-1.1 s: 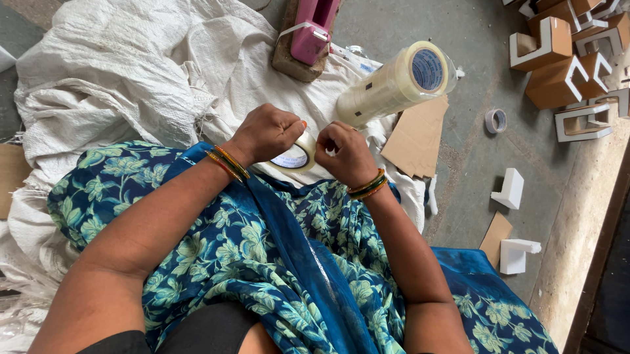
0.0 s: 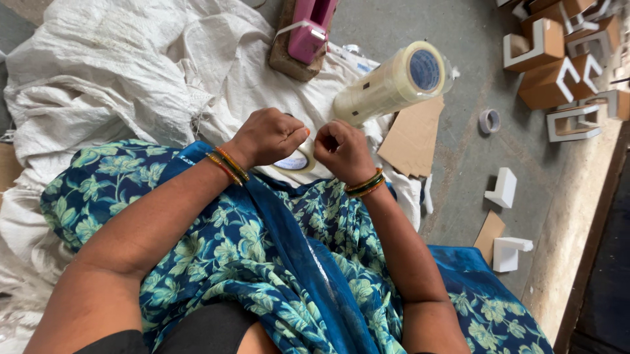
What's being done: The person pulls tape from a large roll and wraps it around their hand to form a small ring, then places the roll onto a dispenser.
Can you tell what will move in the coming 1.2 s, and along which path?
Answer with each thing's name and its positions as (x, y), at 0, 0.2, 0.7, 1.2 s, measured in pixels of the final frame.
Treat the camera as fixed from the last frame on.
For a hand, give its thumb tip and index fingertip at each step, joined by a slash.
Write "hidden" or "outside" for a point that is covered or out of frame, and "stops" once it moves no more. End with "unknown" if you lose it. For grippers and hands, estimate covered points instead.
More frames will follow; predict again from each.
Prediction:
right hand: (317, 144)/(322, 141) (318, 147)/(319, 143) (308, 150)/(308, 142) (320, 134)/(325, 131)

